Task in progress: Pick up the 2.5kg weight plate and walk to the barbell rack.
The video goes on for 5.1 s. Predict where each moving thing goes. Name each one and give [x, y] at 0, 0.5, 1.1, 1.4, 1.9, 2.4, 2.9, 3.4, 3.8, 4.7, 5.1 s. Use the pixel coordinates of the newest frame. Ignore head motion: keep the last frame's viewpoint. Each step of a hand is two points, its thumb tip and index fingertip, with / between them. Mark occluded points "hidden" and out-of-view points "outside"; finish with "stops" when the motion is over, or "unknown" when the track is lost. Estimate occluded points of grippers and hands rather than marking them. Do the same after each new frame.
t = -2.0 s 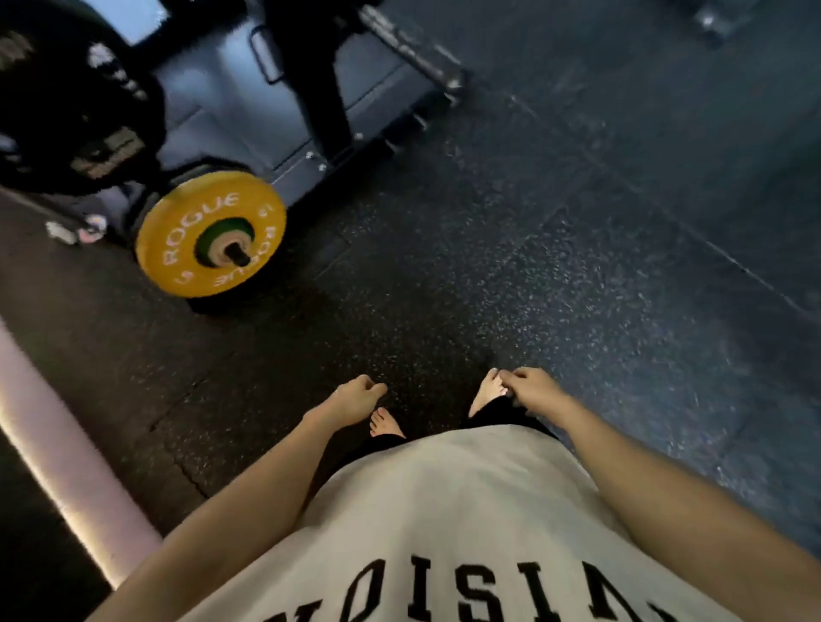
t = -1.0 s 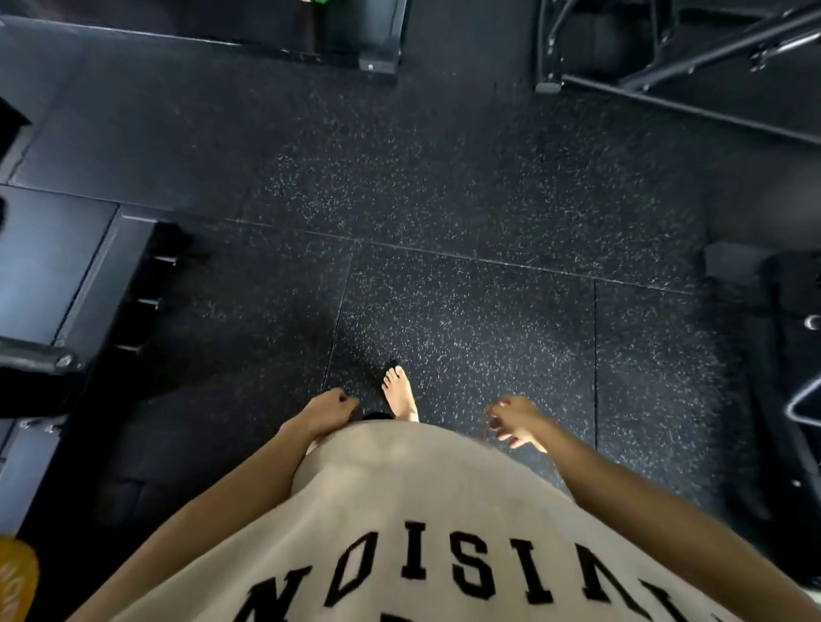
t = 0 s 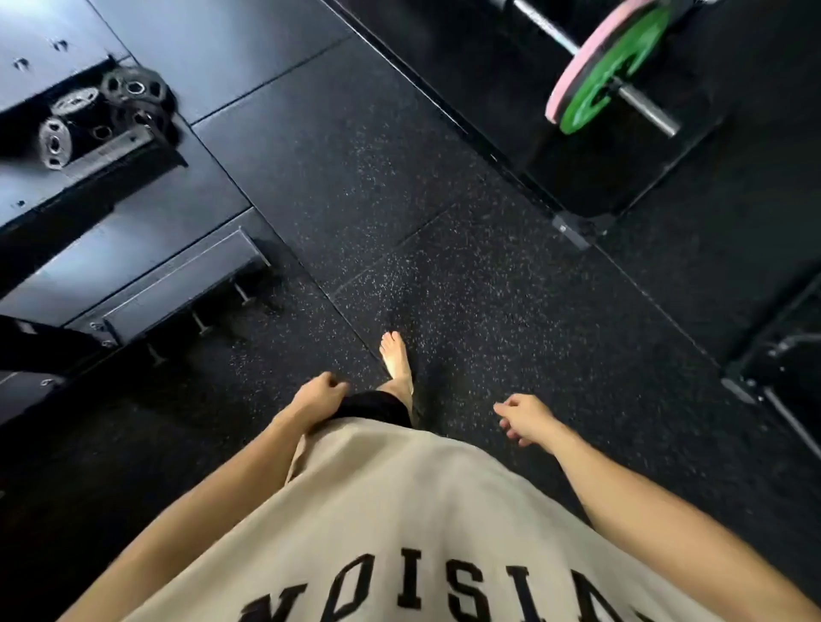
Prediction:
black 2.5kg weight plate: [141, 119] [141, 119] [141, 119] [141, 119] [141, 119] [141, 119] [141, 119] [148, 125] [115, 88] outside outside
left hand: [345, 384]/[338, 392] [295, 185]/[292, 198] [234, 82]/[237, 99] [197, 60]/[203, 75] outside/[56, 6] [32, 0]/[39, 16] [106, 98]/[103, 106] [125, 116]/[120, 121] [91, 90]/[94, 95] outside outside
right hand: [496, 406]/[500, 417] [432, 169]/[436, 174] [324, 9]/[331, 11] outside outside outside [156, 96]/[160, 99] [165, 127]/[177, 130] [129, 79]/[140, 84] outside outside

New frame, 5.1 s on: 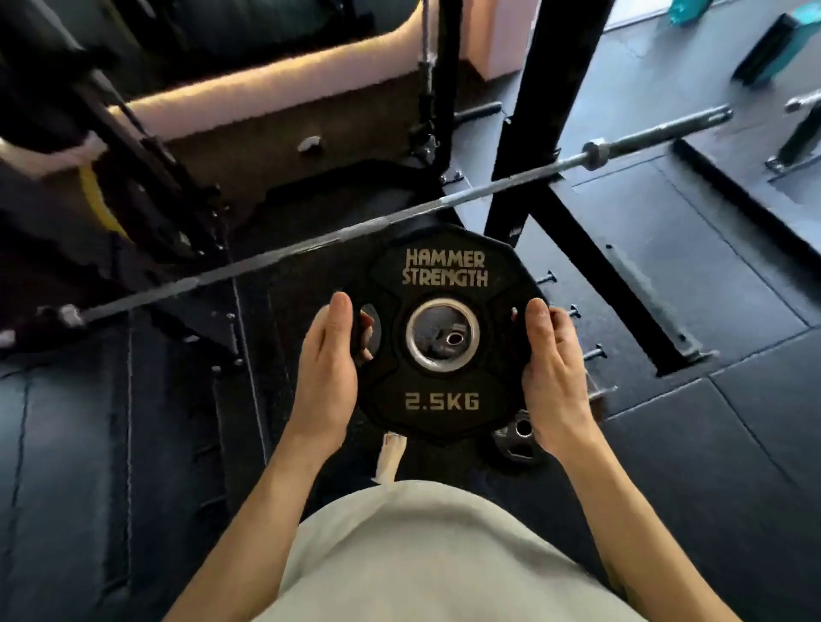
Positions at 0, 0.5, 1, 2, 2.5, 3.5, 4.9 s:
black 2.5kg weight plate: [443, 335] outside hidden outside outside outside outside
left hand: [338, 301]/[370, 332] outside unknown
right hand: [530, 300]/[509, 319] [121, 595]/[154, 617] unknown

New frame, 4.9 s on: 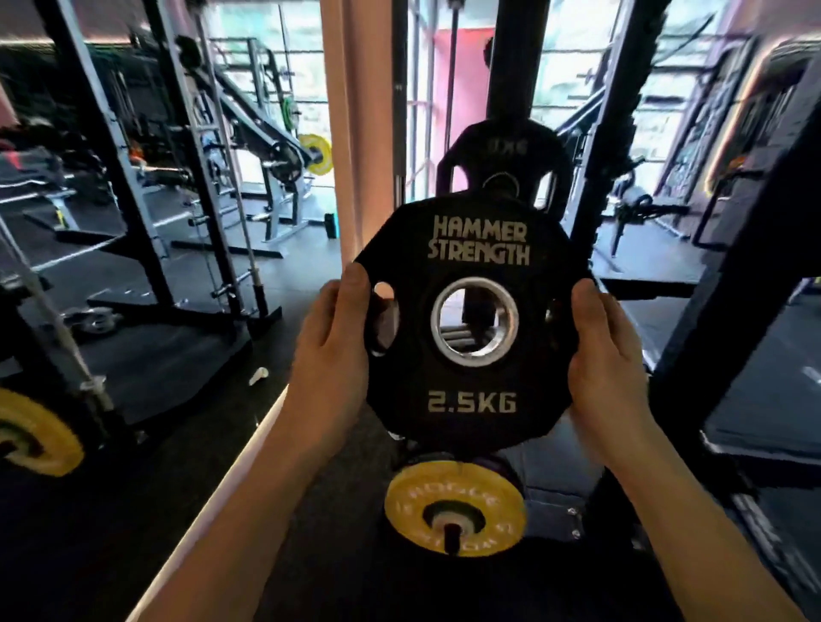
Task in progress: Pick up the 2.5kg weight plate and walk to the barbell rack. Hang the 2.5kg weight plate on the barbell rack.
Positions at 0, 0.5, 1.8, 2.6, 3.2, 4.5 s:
black 2.5kg weight plate: [472, 321] outside outside outside outside hidden
left hand: [358, 268]/[390, 307] outside outside outside [482, 41]/[477, 37] outside
right hand: [581, 283]/[541, 300] outside outside outside [585, 19]/[579, 28] outside

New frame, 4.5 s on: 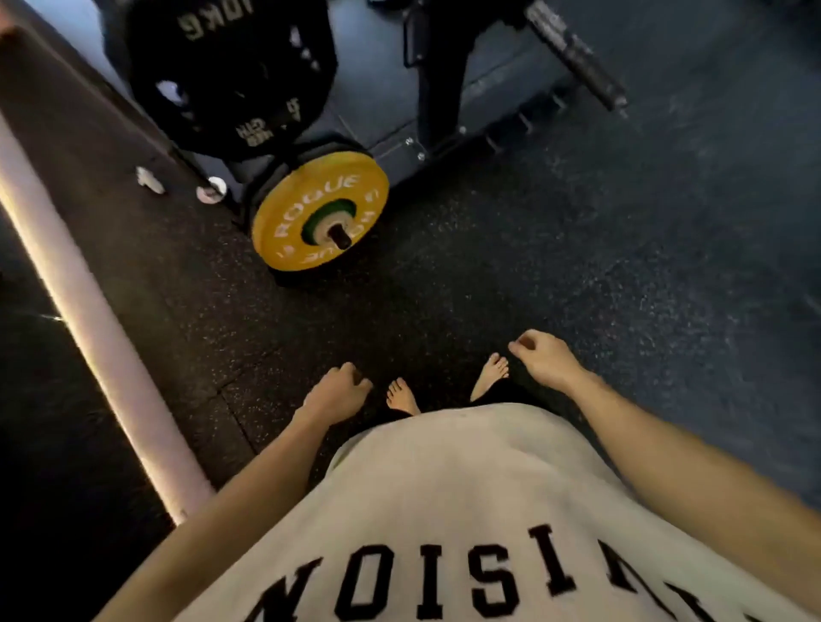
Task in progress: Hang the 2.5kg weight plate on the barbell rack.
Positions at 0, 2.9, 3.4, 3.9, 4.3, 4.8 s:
right hand: [515, 349]/[517, 355] outside unknown

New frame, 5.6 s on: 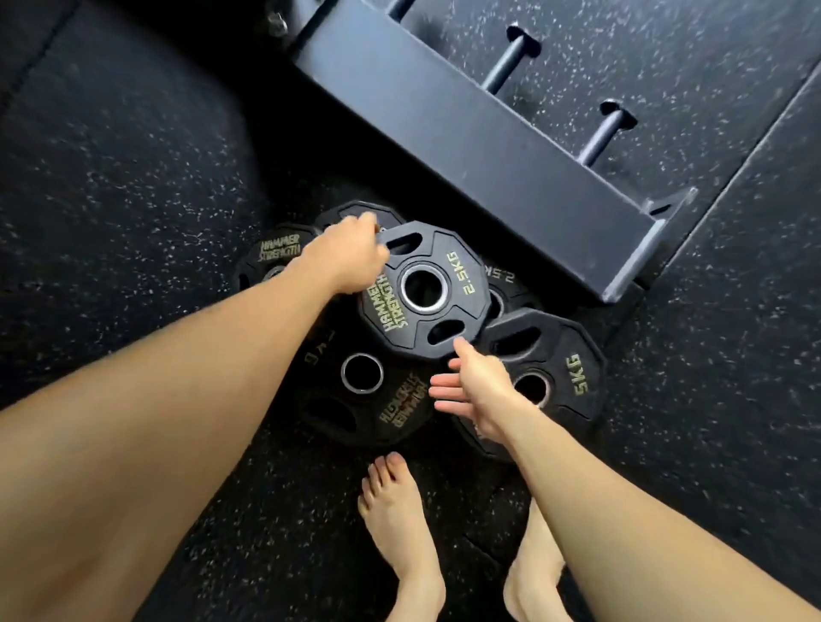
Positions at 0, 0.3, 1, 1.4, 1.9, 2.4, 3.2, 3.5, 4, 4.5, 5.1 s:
black 2.5kg weight plate: [423, 289] [423, 290] [430, 342] hidden hidden hidden hidden hidden hidden hidden hidden
left hand: [385, 245]/[371, 233] [407, 239]/[388, 229] [273, 299]/[269, 258] unknown
right hand: [454, 341]/[444, 364] [438, 341]/[433, 348] [581, 362]/[566, 345] unknown

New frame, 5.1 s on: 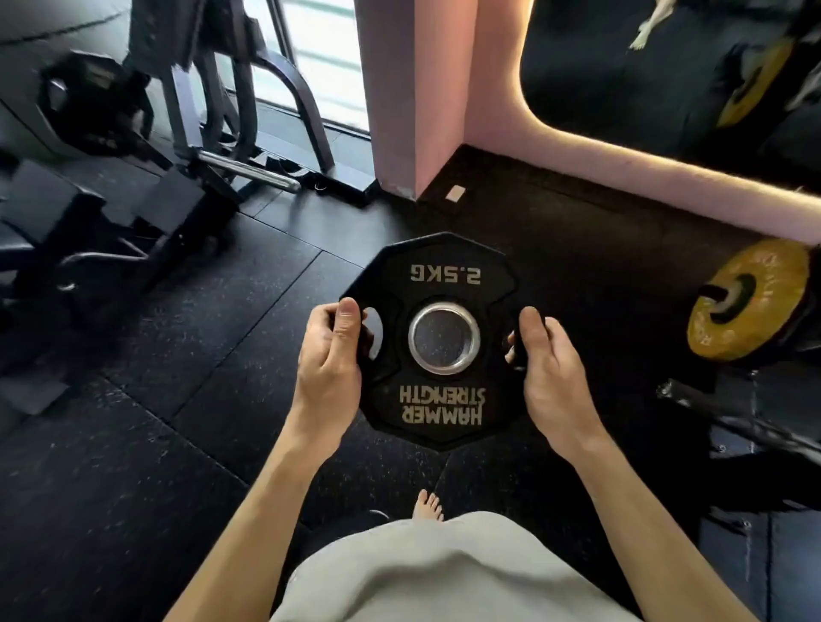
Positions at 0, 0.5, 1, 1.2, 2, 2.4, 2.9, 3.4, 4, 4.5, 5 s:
black 2.5kg weight plate: [444, 339] [441, 126] [500, 25] [537, 3] outside outside outside outside hidden hidden hidden
left hand: [347, 299]/[364, 324] [388, 80]/[396, 105] outside/[467, 12] outside outside outside outside outside unknown
right hand: [529, 309]/[510, 346] [498, 103]/[483, 134] [544, 18]/[531, 40] outside/[566, 14] outside outside outside outside unknown

